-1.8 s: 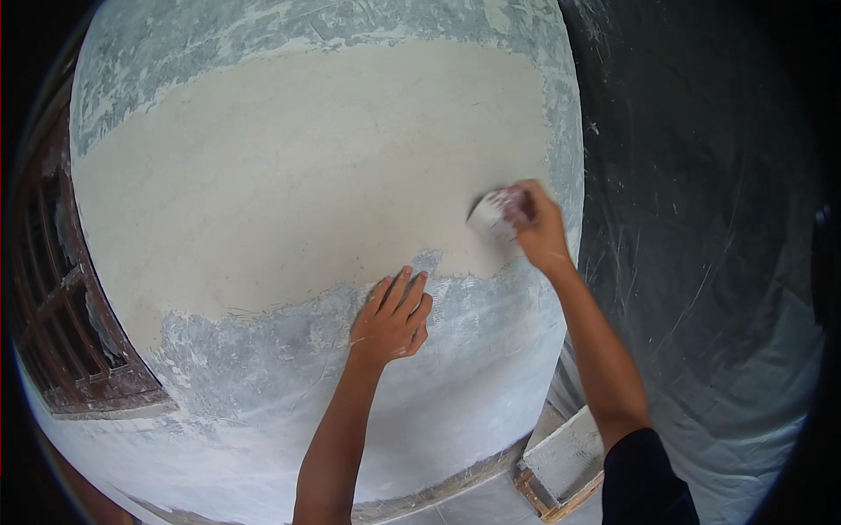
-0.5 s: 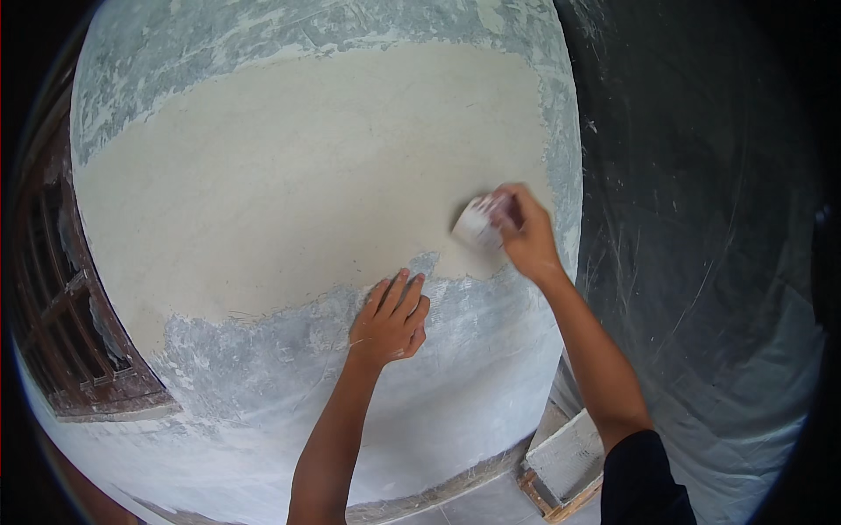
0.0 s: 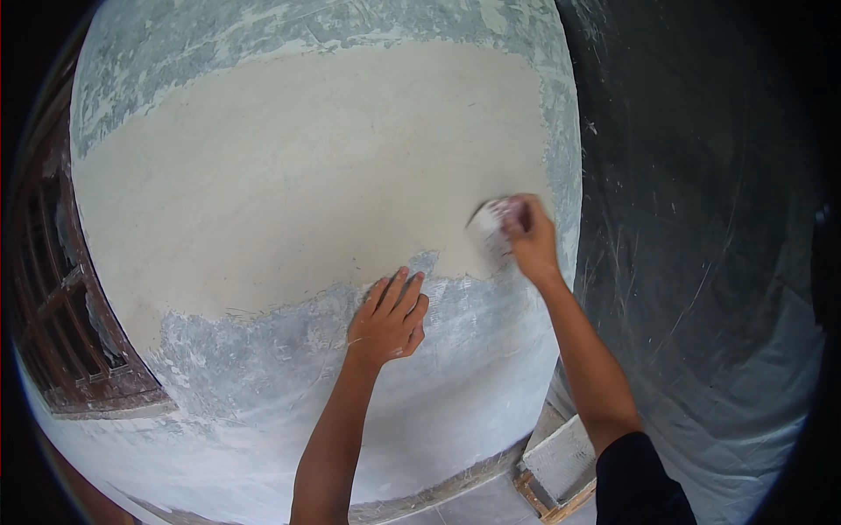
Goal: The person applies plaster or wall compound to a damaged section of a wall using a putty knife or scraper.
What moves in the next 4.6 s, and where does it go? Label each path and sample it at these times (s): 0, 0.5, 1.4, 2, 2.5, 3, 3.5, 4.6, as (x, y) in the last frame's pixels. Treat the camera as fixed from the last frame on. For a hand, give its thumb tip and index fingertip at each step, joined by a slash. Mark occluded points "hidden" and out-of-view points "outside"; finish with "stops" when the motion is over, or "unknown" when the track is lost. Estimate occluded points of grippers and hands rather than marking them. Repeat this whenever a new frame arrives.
red plaster-covered scraper: (498, 223) (463, 260) (457, 245) (478, 248) (508, 264) (484, 287) (461, 287) (472, 323)
right hand: (497, 224)/(498, 210) (485, 239)/(482, 226) (472, 232)/(467, 216) (489, 243)/(490, 226) (513, 265)/(522, 254) (497, 287)/(509, 283) (481, 291)/(496, 284) (482, 331)/(477, 322)

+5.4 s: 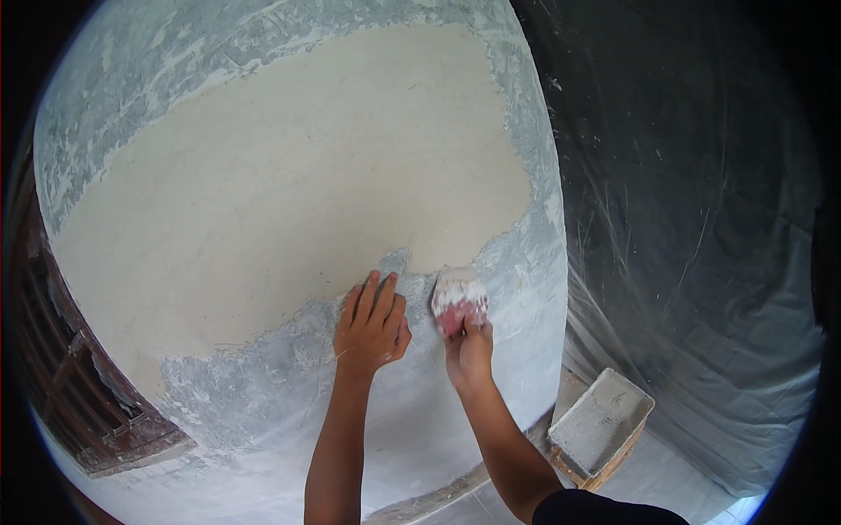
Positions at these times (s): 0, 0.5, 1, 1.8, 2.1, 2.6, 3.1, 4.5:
red plaster-covered scraper: (460, 302) (462, 313) (468, 301) (464, 303) (465, 312) (471, 295) (459, 288) (475, 289)
right hand: (472, 314)/(470, 305) (472, 322)/(475, 313) (474, 315)/(477, 306) (471, 317)/(475, 305) (474, 321)/(477, 310) (483, 311)/(485, 300) (480, 295)/(482, 284) (488, 290)/(489, 278)

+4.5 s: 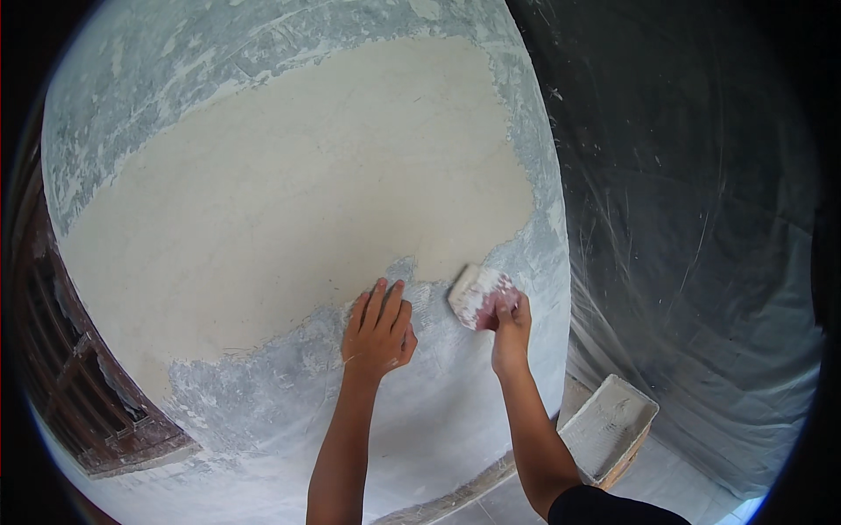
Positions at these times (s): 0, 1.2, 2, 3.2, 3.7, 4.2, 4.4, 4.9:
red plaster-covered scraper: (482, 297) (471, 283) (552, 368) (618, 477) (612, 476) (613, 480) stops
left hand: (405, 325)/(403, 304) (405, 322)/(405, 303) (493, 388)/(500, 372) (569, 489)/(572, 471) (568, 484)/(552, 471) (579, 477)/(562, 475) stops
right hand: (495, 297)/(496, 286) (485, 289)/(485, 278) (564, 367)/(563, 361) (625, 478)/(626, 474) (619, 475)/(619, 472) (621, 478)/(620, 475) stops

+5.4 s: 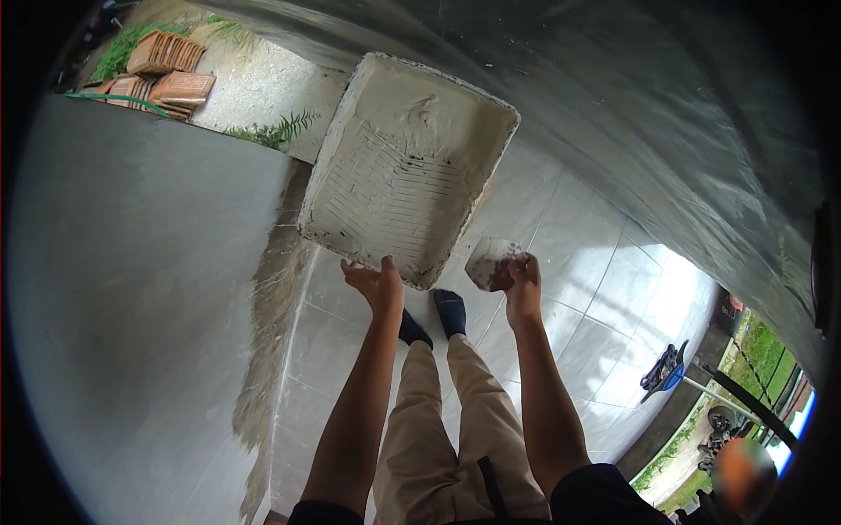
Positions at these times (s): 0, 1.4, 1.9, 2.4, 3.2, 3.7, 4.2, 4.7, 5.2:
red plaster-covered scraper: (495, 264) (443, 122) (447, 128) (442, 152) (327, 223) (108, 366) hidden hidden hidden
left hand: (388, 257)/(345, 258) (380, 249)/(329, 249) (383, 247)/(330, 252) (383, 250)/(333, 257) (307, 318)/(263, 307) (163, 457)/(112, 454) unknown
right hand: (510, 262)/(508, 254) (454, 116)/(444, 96) (455, 118)/(448, 99) (445, 140)/(439, 123) (344, 216)/(346, 199) (118, 365)/(108, 350) unknown

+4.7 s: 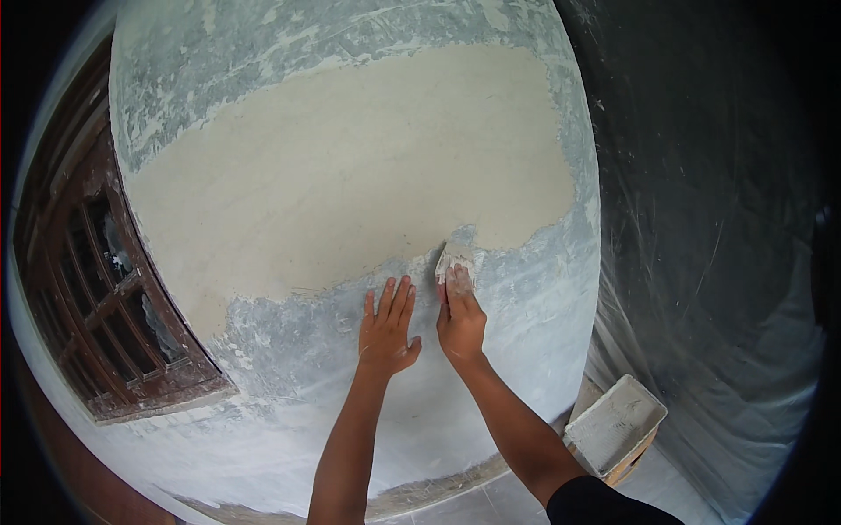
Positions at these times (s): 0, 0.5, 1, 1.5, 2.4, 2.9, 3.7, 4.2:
red plaster-covered scraper: (455, 266) (444, 289) (472, 252) (471, 222) (462, 236) (488, 220) (481, 244) (478, 245)
right hand: (450, 294)/(451, 269) (438, 314)/(437, 290) (498, 251)/(490, 232) (494, 222)/(485, 199) (491, 231)/(486, 208) (502, 224)/(500, 202) (496, 248)/(497, 226) (499, 248)/(500, 224)

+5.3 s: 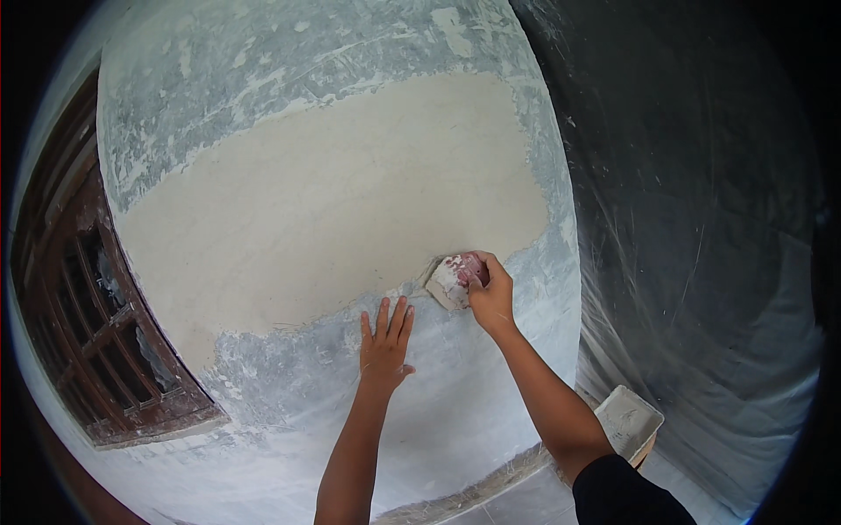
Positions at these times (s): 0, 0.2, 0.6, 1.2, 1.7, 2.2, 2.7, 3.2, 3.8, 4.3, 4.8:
red plaster-covered scraper: (456, 278) (458, 267) (467, 262) (455, 263) (471, 253) (448, 268) (477, 233) (467, 244) (459, 246) (460, 245) (482, 226)
right hand: (473, 277)/(470, 255) (475, 270)/(476, 251) (480, 263)/(483, 244) (473, 261)/(476, 241) (478, 259)/(480, 239) (474, 263)/(471, 244) (487, 241)/(482, 221) (486, 241)/(477, 223) (482, 236)/(472, 222) (478, 241)/(468, 226) (488, 233)/(484, 218)

